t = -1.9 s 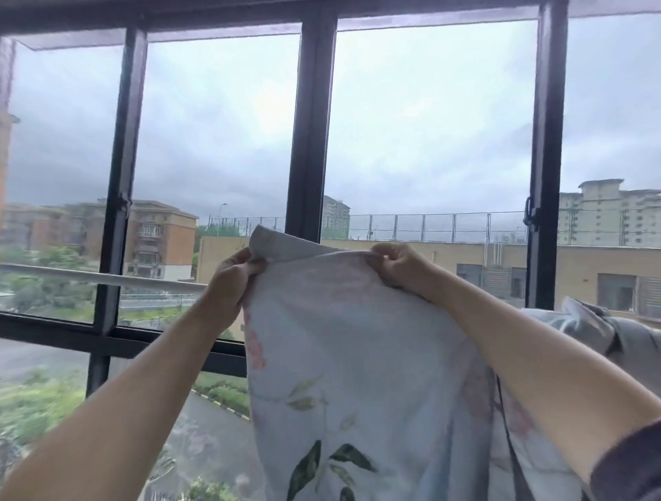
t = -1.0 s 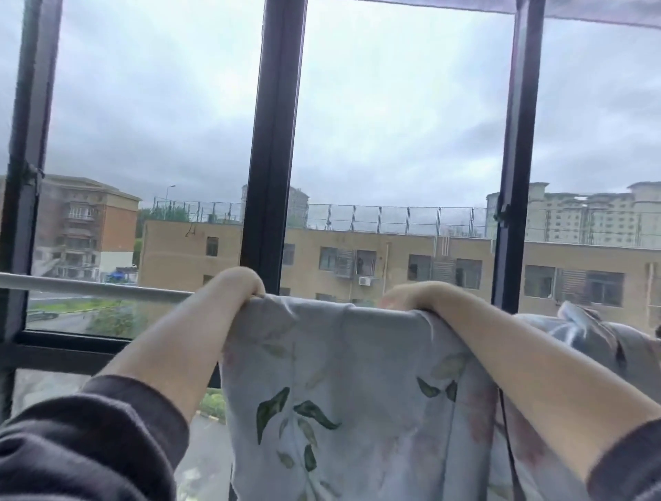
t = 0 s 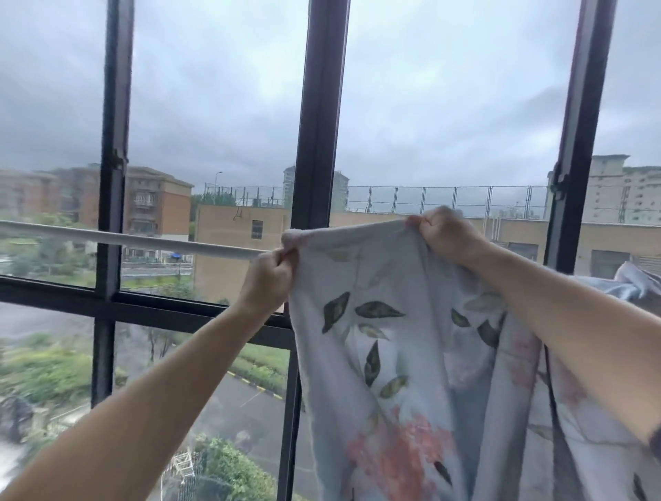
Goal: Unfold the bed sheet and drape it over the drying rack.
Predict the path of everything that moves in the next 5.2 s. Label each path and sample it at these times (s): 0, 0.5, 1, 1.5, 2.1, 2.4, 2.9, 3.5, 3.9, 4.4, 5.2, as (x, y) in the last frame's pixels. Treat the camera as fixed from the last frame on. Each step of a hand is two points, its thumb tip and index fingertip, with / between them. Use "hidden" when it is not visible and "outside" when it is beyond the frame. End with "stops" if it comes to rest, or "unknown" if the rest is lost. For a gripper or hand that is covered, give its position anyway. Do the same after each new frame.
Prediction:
floral bed sheet: (434, 362) (427, 346) (442, 357) (450, 355) (453, 358) (451, 367) (447, 368) (445, 367) (460, 382) (449, 373) (451, 376)
left hand: (293, 248)/(302, 272) (296, 269)/(288, 275) (321, 255)/(308, 249) (346, 289)/(310, 268) (323, 205)/(333, 217) (310, 261)/(303, 264) (339, 224)/(329, 239) (345, 223)/(341, 232) (336, 271)/(330, 279) (354, 265)/(345, 274) (364, 264)/(365, 266)
right hand: (409, 216)/(426, 238) (376, 229)/(390, 252) (386, 238)/(387, 258) (397, 210)/(402, 234) (396, 232)/(403, 250) (402, 258)/(411, 267) (413, 255)/(422, 266) (406, 253)/(422, 267) (417, 261)/(439, 281) (426, 229)/(433, 245) (410, 260)/(419, 275)

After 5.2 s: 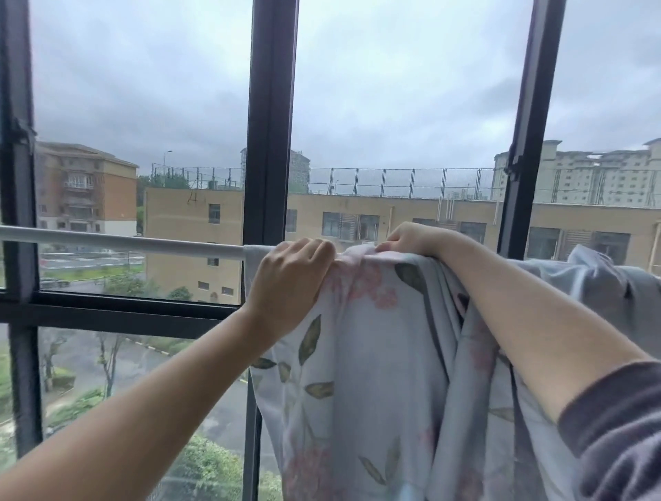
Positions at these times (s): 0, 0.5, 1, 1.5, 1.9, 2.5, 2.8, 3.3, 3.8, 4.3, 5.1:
floral bed sheet: (418, 372) (427, 384) (407, 351) (413, 378) (455, 430) (405, 482) (352, 408) (312, 336) (322, 365) (343, 433) (323, 398)
left hand: (324, 256)/(324, 258) (316, 227)/(306, 230) (291, 239)/(291, 241) (295, 245)/(283, 265) (266, 317)/(246, 319) (203, 190)/(220, 209) (200, 151)/(193, 173) (200, 184)/(195, 194) (205, 198)/(202, 208) (156, 305)/(127, 288) (125, 165)/(137, 177)
right hand: (373, 249)/(383, 264) (386, 260)/(389, 261) (372, 245)/(380, 256) (371, 217)/(374, 236) (365, 301)/(353, 264) (339, 286)/(337, 247) (350, 226)/(352, 238) (329, 204)/(326, 208) (312, 215)/(315, 227) (306, 327)/(325, 298) (358, 232)/(348, 246)

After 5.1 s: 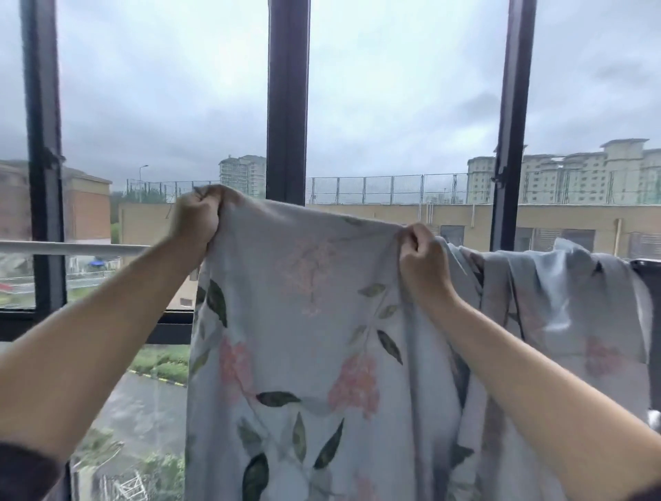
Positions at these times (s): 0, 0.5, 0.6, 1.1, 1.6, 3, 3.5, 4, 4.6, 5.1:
floral bed sheet: (393, 362) (363, 322) (363, 333) (409, 345) (444, 353) (436, 346) (402, 325) (404, 331) (422, 320) (429, 333)
left hand: (217, 190)/(231, 199) (251, 230)/(247, 234) (247, 261)/(240, 266) (426, 240)/(408, 238) (455, 250)/(431, 257) (450, 234)/(437, 237) unknown
right hand: (406, 235)/(398, 246) (369, 220)/(368, 225) (369, 261)/(371, 265) (442, 230)/(447, 232) (523, 255)/(509, 254) (523, 228)/(513, 232) (518, 216)/(505, 219) (495, 238)/(494, 242) (526, 207)/(513, 212) (530, 261)/(524, 263)

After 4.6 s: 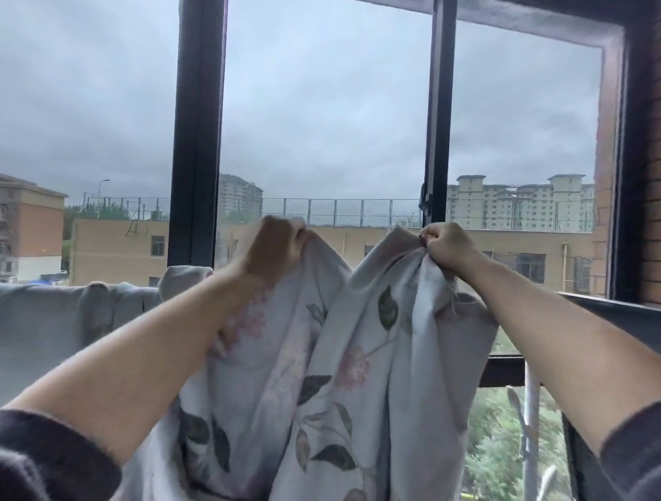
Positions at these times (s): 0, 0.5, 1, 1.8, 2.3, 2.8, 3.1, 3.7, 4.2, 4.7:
floral bed sheet: (299, 377) (314, 391) (322, 413) (334, 419) (350, 436) (334, 432) (315, 424) (339, 428) (323, 436) (351, 439)
left hand: (310, 226)/(298, 241) (238, 295)/(231, 293) (387, 307)/(365, 308) (345, 275)/(336, 276) (408, 289)/(396, 306) (325, 260)/(344, 261) (255, 241)/(256, 247) (406, 288)/(404, 295) (358, 273)/(368, 281) (402, 287)/(379, 300)
right hand: (426, 239)/(414, 245) (434, 300)/(427, 303) (409, 291)/(436, 311) (459, 283)/(460, 305) (461, 279)/(471, 308) (488, 250)/(469, 257) (493, 265)/(483, 282) (468, 285)/(470, 301) (497, 284)/(488, 289) (547, 299)/(526, 299)

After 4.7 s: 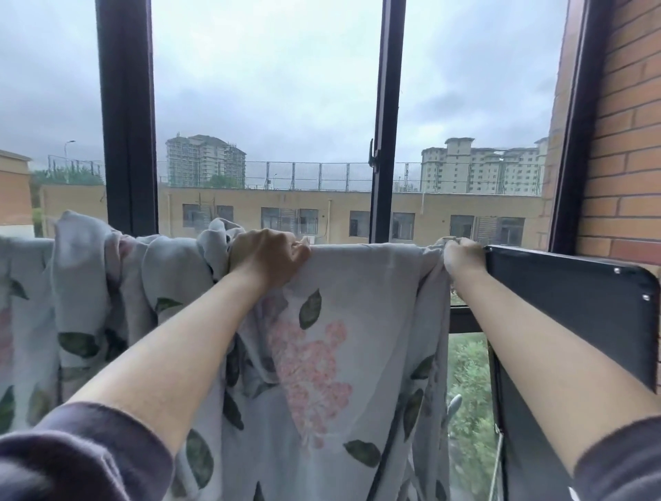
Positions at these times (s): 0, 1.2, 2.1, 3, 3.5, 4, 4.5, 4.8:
floral bed sheet: (258, 372) (208, 374) (97, 373) outside outside outside outside outside
left hand: (307, 235)/(291, 249) (233, 239)/(223, 253) (35, 238)/(52, 248) outside outside outside outside outside
right hand: (452, 246)/(437, 247) (305, 248)/(314, 262) (93, 225)/(126, 237) outside/(1, 257) outside outside outside outside

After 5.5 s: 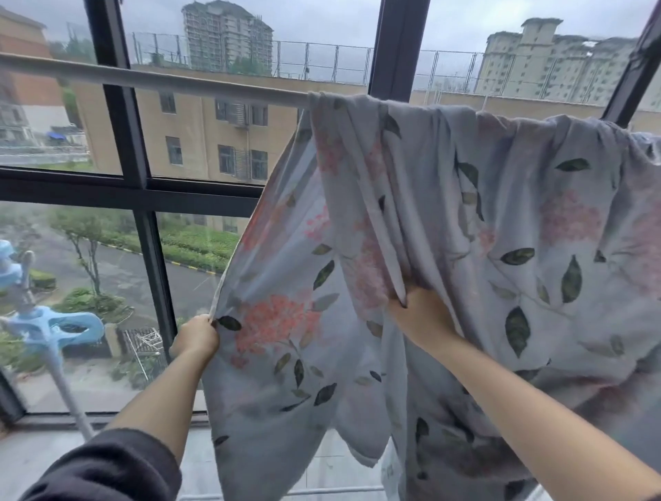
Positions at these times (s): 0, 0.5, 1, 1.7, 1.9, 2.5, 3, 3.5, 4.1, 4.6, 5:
floral bed sheet: (460, 300) (453, 292) (462, 272) (450, 219) (435, 206) (411, 186) (395, 230) (382, 233) (392, 267) (397, 270) (392, 284)
left hand: (208, 326)/(212, 329) (276, 249)/(274, 241) (319, 152)/(319, 156) (255, 125)/(255, 129) (247, 104)/(244, 102) (211, 113)/(208, 126) (253, 101)/(251, 105) (119, 57)/(131, 70) (242, 258)/(236, 267) (317, 369)/(306, 374) (349, 434)/(344, 430)
right hand: (390, 295)/(402, 311) (340, 305)/(349, 316) (359, 190)/(356, 200) (327, 108)/(316, 98) (295, 81)/(280, 66) (291, 109)/(276, 92) (285, 94)/(288, 94) (282, 102)/(296, 98) (317, 309)/(310, 283) (374, 445)/(379, 425) (421, 500)/(421, 476)

